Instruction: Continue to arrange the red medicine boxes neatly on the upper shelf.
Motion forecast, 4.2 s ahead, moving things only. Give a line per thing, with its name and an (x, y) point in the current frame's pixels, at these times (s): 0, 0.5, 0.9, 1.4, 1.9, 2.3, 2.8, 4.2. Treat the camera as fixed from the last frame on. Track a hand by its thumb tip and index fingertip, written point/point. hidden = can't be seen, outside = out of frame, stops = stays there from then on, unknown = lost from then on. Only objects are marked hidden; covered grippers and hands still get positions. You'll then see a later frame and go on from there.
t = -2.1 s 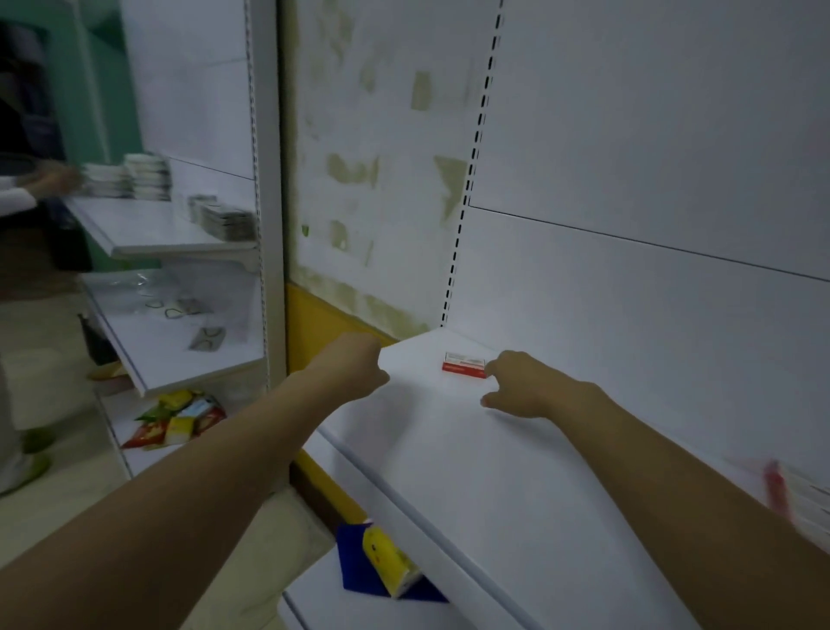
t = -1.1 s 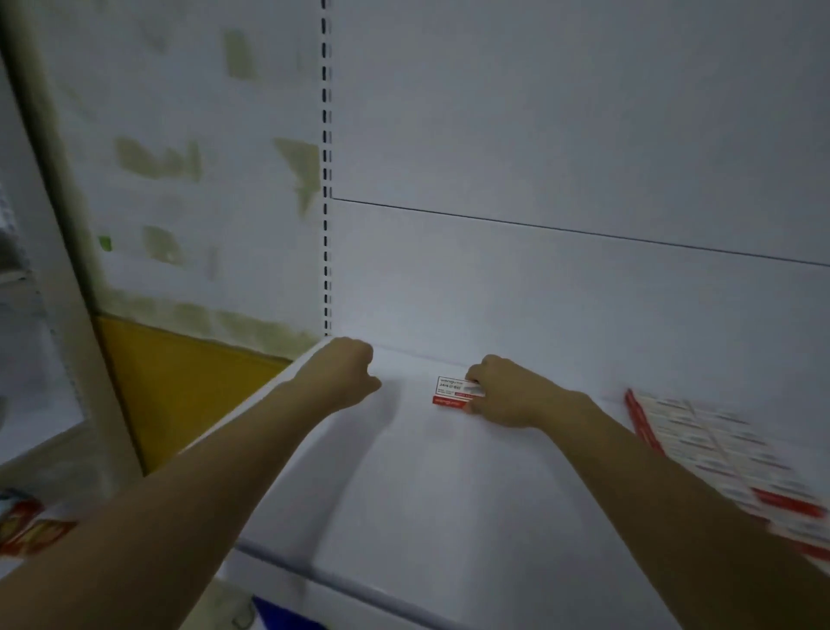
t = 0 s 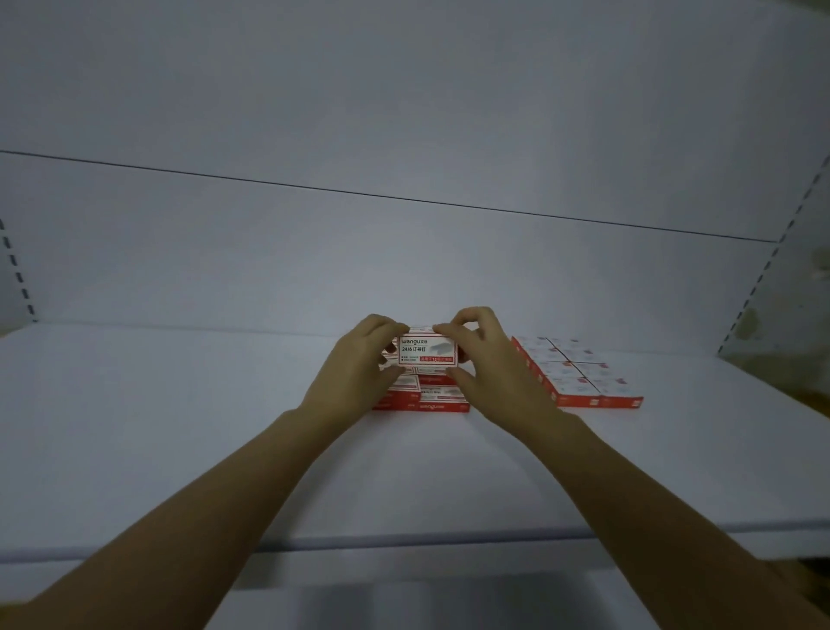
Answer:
small red and white box: (427, 351) (404, 335) (408, 353) (392, 349) (419, 360) (406, 361) (402, 319) (429, 347)
left hand: (404, 363)/(408, 322) (382, 307)/(384, 330) (385, 340)/(389, 356) (416, 398)/(414, 384) (405, 373)/(400, 332) (403, 376)/(407, 336) (372, 334)/(368, 301) (402, 369)/(401, 329)
right hand: (445, 359)/(435, 319) (425, 321)/(411, 344) (424, 335)/(414, 352) (380, 364)/(380, 321) (443, 389)/(431, 356) (433, 384)/(414, 361) (420, 339)/(431, 309) (442, 365)/(439, 323)

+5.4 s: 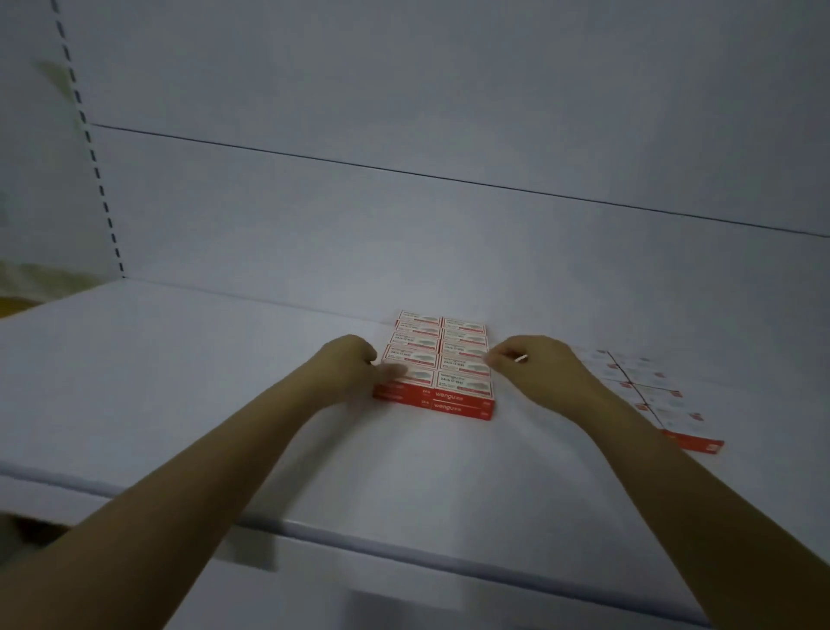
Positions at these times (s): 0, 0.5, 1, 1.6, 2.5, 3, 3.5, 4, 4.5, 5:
left hand: (405, 367)/(369, 384) (380, 321)/(390, 324) (391, 316)/(394, 329) (385, 334)/(385, 344) (371, 346)/(379, 354) (374, 358)/(374, 367) (371, 345)/(385, 343) (387, 349)/(396, 352) (374, 352)/(376, 362) (375, 376)/(377, 379)
right hand: (486, 353)/(487, 354) (497, 331)/(490, 341) (482, 331)/(486, 346) (482, 344)/(485, 356) (488, 359)/(486, 373) (489, 372)/(490, 382) (492, 378)/(489, 384) (487, 378)/(488, 383) (493, 382)/(489, 390) (495, 399)/(491, 401)

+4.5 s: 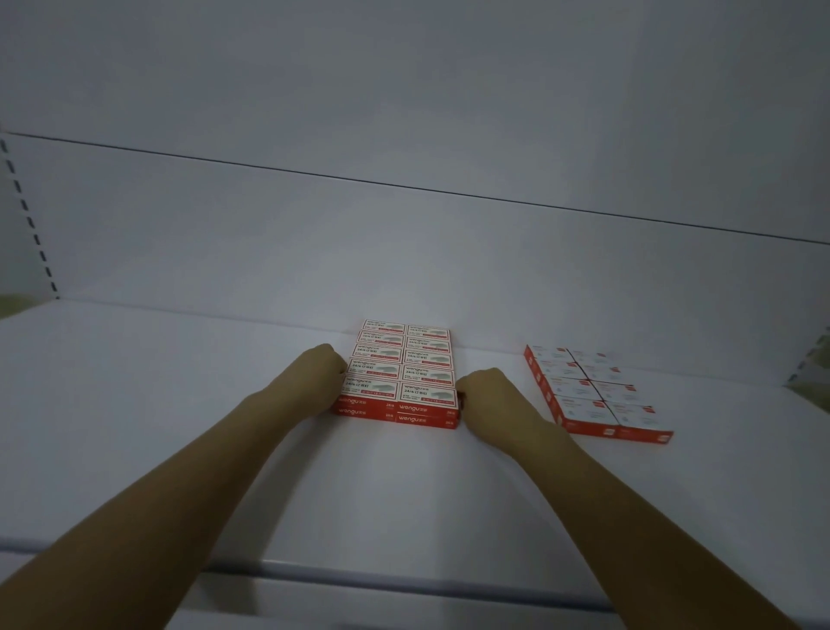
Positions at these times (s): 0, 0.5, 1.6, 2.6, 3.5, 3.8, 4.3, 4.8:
left hand: (336, 367)/(339, 376) (338, 392)/(340, 394) (516, 363)/(516, 365) (521, 363)/(523, 371) (537, 392)/(529, 394) (535, 396)/(528, 399) (596, 429)/(568, 420) (591, 427)/(559, 415)
right hand: (457, 390)/(454, 398) (460, 408)/(456, 410) (697, 411)/(670, 392) (616, 363)/(613, 380) (655, 409)/(632, 406) (669, 421)/(646, 408) (648, 427)/(629, 406) (648, 429)/(626, 405)

